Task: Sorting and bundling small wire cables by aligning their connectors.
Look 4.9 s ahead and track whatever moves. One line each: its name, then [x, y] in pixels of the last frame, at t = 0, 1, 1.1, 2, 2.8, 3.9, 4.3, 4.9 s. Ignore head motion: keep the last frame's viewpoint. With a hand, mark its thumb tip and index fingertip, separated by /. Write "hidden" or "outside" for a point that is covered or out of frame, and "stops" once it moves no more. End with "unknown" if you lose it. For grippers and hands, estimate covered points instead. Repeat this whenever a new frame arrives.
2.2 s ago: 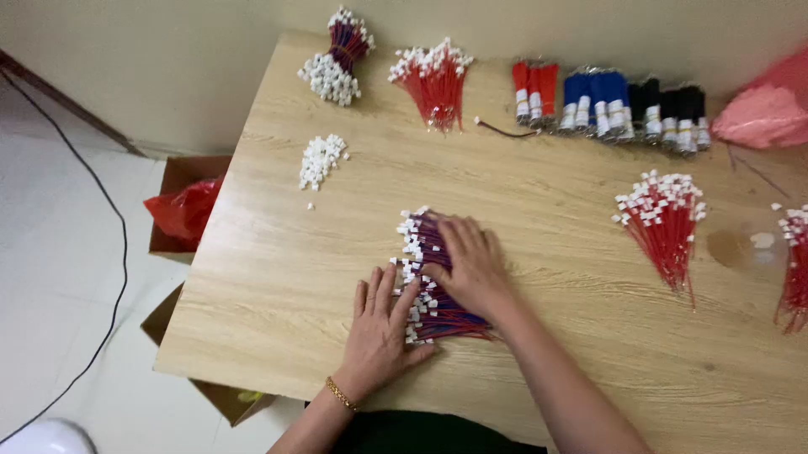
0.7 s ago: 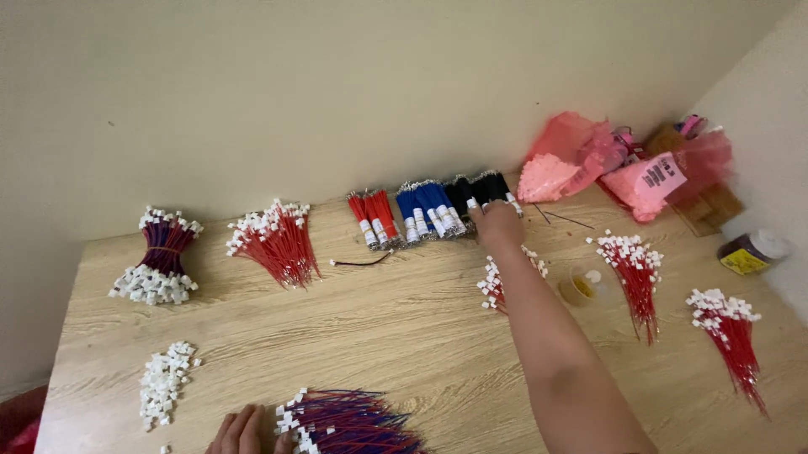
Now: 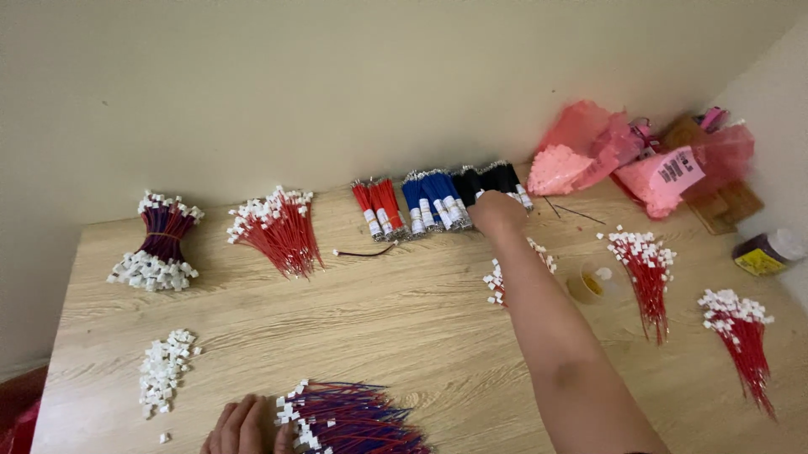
bundle of black wires: hidden [520, 204] [528, 212] outside outside outside outside outside
yellow rubber band: hidden hidden hidden [321, 446] outside outside outside outside
left hand: [289, 420]/[261, 397] [285, 426]/[263, 401] [284, 431]/[258, 404] outside outside outside outside outside
right hand: [475, 209]/[483, 214] [522, 178]/[519, 191] [528, 183]/[525, 195] outside outside outside outside outside

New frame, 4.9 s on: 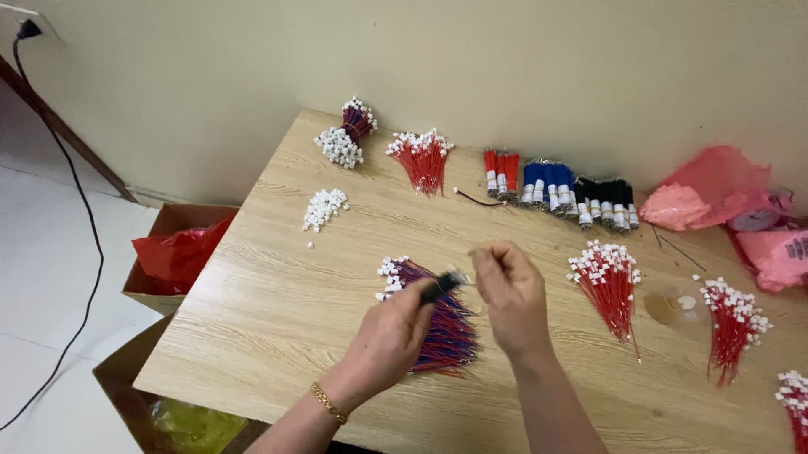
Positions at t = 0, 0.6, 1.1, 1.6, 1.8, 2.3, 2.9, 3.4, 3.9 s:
pile of red and blue wires with white connectors: [436, 324] [436, 324] [436, 324] [436, 324] [436, 324] [436, 324] [436, 324] [436, 324] [437, 283]
bundle of black wires: [433, 291] [424, 277] [456, 340] [438, 310] [454, 290] [506, 329] [561, 289] [564, 309] [559, 304]
yellow rubber band: [465, 271] [437, 272] [548, 279] [689, 290] [674, 301] hidden hidden hidden hidden
left hand: [431, 307]/[436, 282] [421, 294]/[431, 279] [432, 357]/[440, 336] [419, 326]/[424, 320] [429, 313]/[436, 278] [483, 355]/[484, 293] [417, 271]/[412, 236] [393, 272]/[390, 249] [437, 331]/[451, 310]
right hand: [478, 255]/[471, 267] [450, 280]/[448, 281] [547, 275]/[542, 275] [690, 290]/[687, 295] [711, 296]/[701, 285] [488, 351]/[491, 307] [558, 306]/[565, 308] [552, 329]/[578, 311] [540, 316]/[555, 295]

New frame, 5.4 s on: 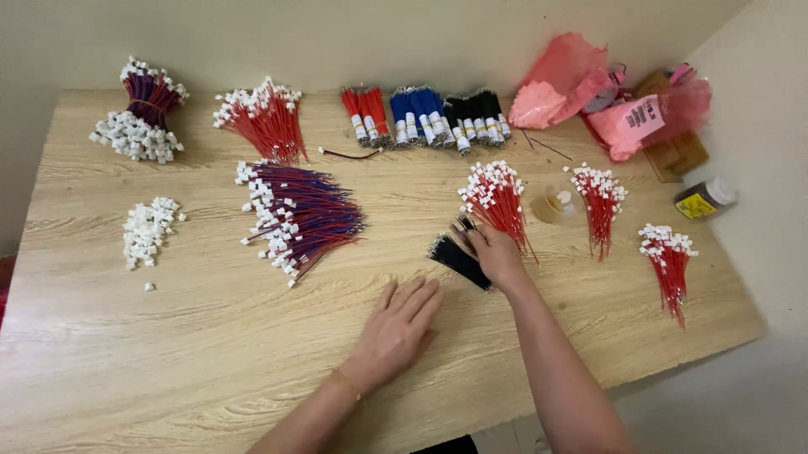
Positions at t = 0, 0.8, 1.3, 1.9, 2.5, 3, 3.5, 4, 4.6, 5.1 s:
small bunch of black wires: [468, 231] [544, 206] [403, 266] [379, 274] [373, 242] [361, 276] [362, 287] [361, 295] [350, 294] [398, 238]
red and blue wire lead with white connector: hidden hidden hidden [258, 233] [242, 224] [333, 295] [350, 319] [338, 305] [340, 303] [336, 326]
left hand: [435, 331]/[442, 295] [476, 303]/[465, 249] [347, 276]/[340, 245] [241, 247]/[229, 229] [224, 232]/[211, 221] [322, 292]/[321, 280] [328, 300]/[330, 295] [316, 302]/[324, 287] [328, 302]/[333, 293] [283, 298]/[280, 282]
right hand: [472, 232]/[473, 246] [544, 202]/[539, 196] [393, 276]/[383, 261] [363, 279]/[360, 280] [356, 250]/[357, 252] [340, 287]/[344, 281] [344, 300]/[344, 294] [342, 305]/[345, 303] [342, 298]/[345, 298] [388, 239]/[381, 245]

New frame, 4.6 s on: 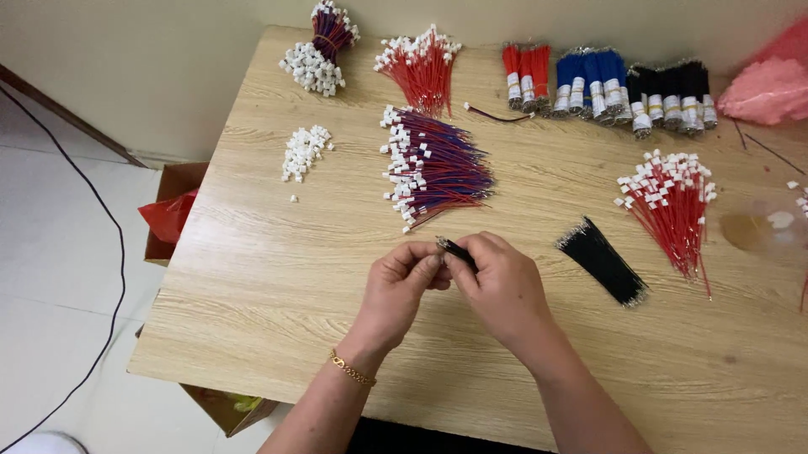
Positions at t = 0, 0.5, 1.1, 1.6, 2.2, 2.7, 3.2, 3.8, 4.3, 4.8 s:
small bunch of black wires: [460, 255] [529, 210] [492, 215] [475, 237] [470, 244] [474, 244] [463, 247] [454, 249] [526, 208] [492, 210]
red and blue wire lead with white connector: [447, 261] [436, 281] stops
red and blue wire lead with white connector: hidden hidden hidden [444, 227] [443, 251] [441, 246] [438, 248] [438, 253] [434, 261] [434, 261]
left hand: [434, 258]/[441, 251] [393, 241]/[393, 225] [422, 179]/[421, 173] [433, 227]/[434, 209] [431, 246]/[437, 235] [420, 243]/[425, 226] [417, 244]/[423, 228] [428, 248]/[430, 235] [392, 231]/[395, 218] [389, 177]/[385, 166]
right hand: [451, 256]/[453, 258] [517, 208]/[506, 213] [476, 214]/[474, 223] [448, 233]/[450, 233] [445, 246]/[449, 247] [450, 246]/[452, 245] [442, 249]/[446, 249] [440, 250]/[445, 248] [507, 204]/[495, 209] [474, 212]/[474, 216]

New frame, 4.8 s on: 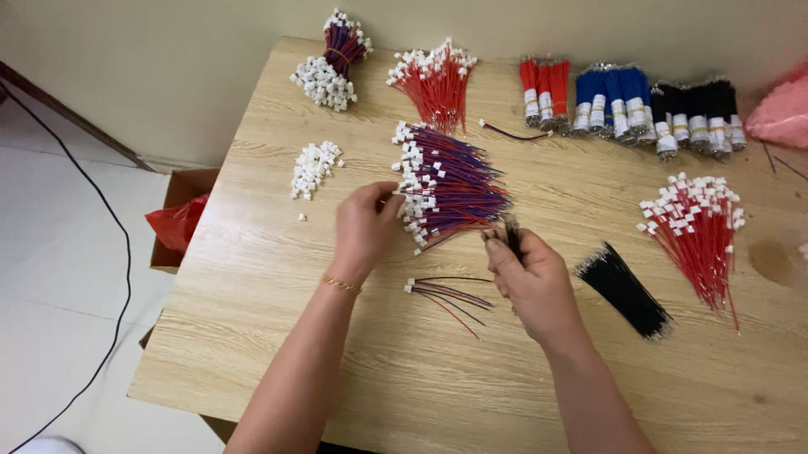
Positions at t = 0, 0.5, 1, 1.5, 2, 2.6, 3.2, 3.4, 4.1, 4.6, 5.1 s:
small bunch of black wires: [511, 240] [488, 272] [476, 294] [482, 286] [476, 285] [462, 284] [530, 232] [514, 237] [487, 275] [485, 286] [481, 288]
red and blue wire lead with white connector: [417, 195] [425, 256] [443, 289] [446, 288] [446, 286] [443, 283] [455, 293] [455, 293] hidden hidden hidden
red and blue wire lead with white connector: hidden hidden hidden hidden hidden hidden hidden hidden [460, 271] [455, 284] [450, 290]
left hand: [401, 198]/[397, 186] [411, 258]/[406, 247] [436, 284]/[440, 281] [426, 275]/[437, 278] [427, 273]/[440, 275] [433, 274]/[442, 279] [438, 212]/[435, 196] [437, 212]/[436, 203] [459, 272]/[458, 257] [445, 282]/[450, 274] [435, 285]/[443, 269]
right hand: [492, 241]/[491, 246] [462, 272]/[462, 272] [451, 293]/[453, 287] [459, 292]/[464, 289] [456, 291]/[462, 289] [445, 286]/[452, 283] [523, 230]/[509, 233] [504, 236]/[500, 250] [462, 271]/[459, 269] [455, 285]/[458, 290] [464, 295]/[467, 288]

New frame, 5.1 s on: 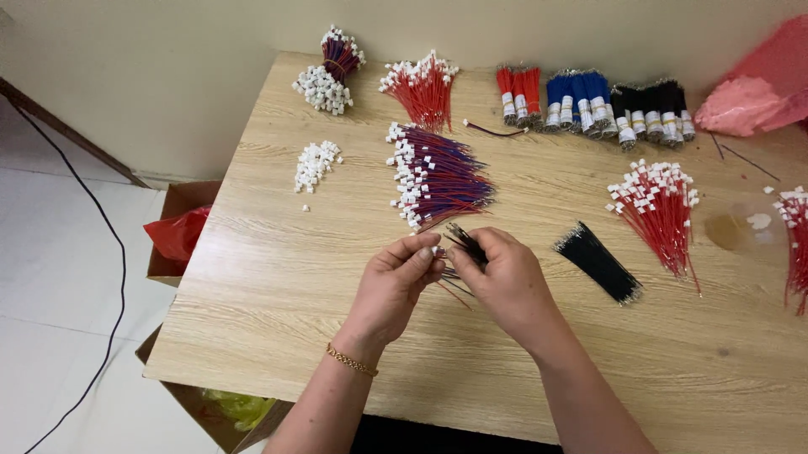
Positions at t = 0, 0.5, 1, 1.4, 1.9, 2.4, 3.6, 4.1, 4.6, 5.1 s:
red and blue wire lead with white connector: hidden hidden hidden hidden hidden hidden [433, 218] [442, 238] [438, 244] [440, 248]
left hand: [429, 251]/[436, 238] [432, 253]/[438, 242] [432, 254]/[439, 241] [431, 254]/[438, 245] [432, 254]/[438, 244] [427, 247]/[434, 238] [416, 228]/[415, 221] [435, 246]/[434, 230] [426, 248]/[429, 232] [435, 250]/[435, 232]

